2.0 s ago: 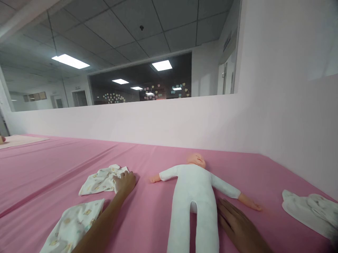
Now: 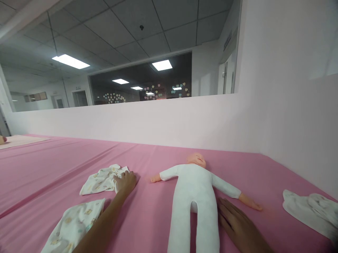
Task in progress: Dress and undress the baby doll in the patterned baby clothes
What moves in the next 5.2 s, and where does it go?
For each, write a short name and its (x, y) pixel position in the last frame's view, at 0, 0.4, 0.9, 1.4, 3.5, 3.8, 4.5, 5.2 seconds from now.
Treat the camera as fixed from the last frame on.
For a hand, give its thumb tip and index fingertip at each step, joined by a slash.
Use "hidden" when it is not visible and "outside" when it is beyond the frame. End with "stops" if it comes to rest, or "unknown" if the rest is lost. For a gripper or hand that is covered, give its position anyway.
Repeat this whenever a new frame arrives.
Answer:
patterned baby shirt: (104, 180) (104, 180) (104, 180) (104, 180) (174, 225) (179, 247) outside outside
left hand: (132, 176)/(132, 175) (132, 175)/(132, 176) (133, 175)/(132, 176) (132, 175)/(132, 176) (131, 200)/(136, 181) outside unknown
right hand: (220, 213)/(213, 204) (220, 213)/(213, 204) (220, 213)/(213, 204) (220, 213)/(213, 204) (219, 217)/(202, 205) unknown

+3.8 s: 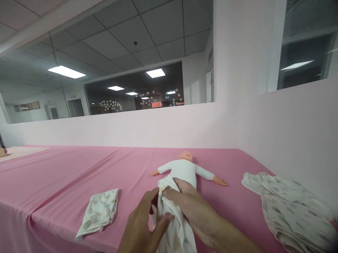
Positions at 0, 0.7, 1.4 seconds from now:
patterned baby shirt: (173, 218) (175, 235) (168, 251)
left hand: (166, 213)/(161, 191) (145, 199)/(144, 193) (159, 239)/(161, 247)
right hand: (164, 188)/(161, 189) (172, 213)/(175, 230) outside/(168, 237)

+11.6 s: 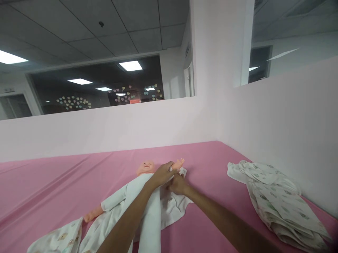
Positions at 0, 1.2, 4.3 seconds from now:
baby doll with white body: (144, 197) (142, 196) (144, 204)
patterned baby shirt: hidden (172, 197) (164, 205)
left hand: (178, 168)/(176, 169) (176, 180)/(179, 177) (122, 202)/(126, 202)

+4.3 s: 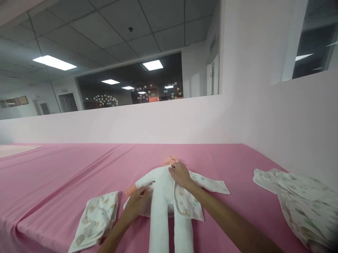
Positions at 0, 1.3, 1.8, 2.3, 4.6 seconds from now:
baby doll with white body: (165, 193) (170, 191) (169, 191) (173, 191) (173, 197)
patterned baby shirt: (182, 198) (156, 193) (153, 188) (156, 189) (158, 198)
left hand: (148, 186)/(150, 187) (154, 173)/(149, 179) (139, 160)/(139, 166) (136, 148)/(133, 155) (161, 179)/(162, 179)
right hand: (171, 167)/(171, 171) (149, 168)/(150, 163) (146, 169)/(146, 166) (144, 174)/(141, 163) (153, 163)/(156, 162)

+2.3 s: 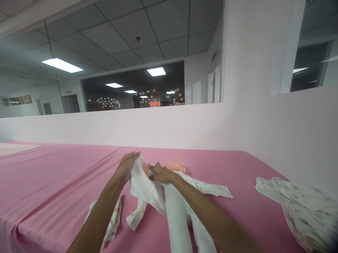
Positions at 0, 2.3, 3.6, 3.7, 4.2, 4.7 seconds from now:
patterned baby shirt: (161, 194) (162, 203) (184, 202) (186, 199) (186, 198) (185, 196)
left hand: (143, 152)/(139, 158) (167, 184)/(167, 184) (170, 165)/(168, 168) (173, 163)/(174, 166) (175, 170)/(176, 171) (173, 172)/(175, 172)
right hand: (148, 179)/(145, 167) (156, 168)/(159, 167) (183, 169)/(182, 170) (182, 168)/(182, 170) (181, 167)/(181, 172) (180, 167)/(178, 170)

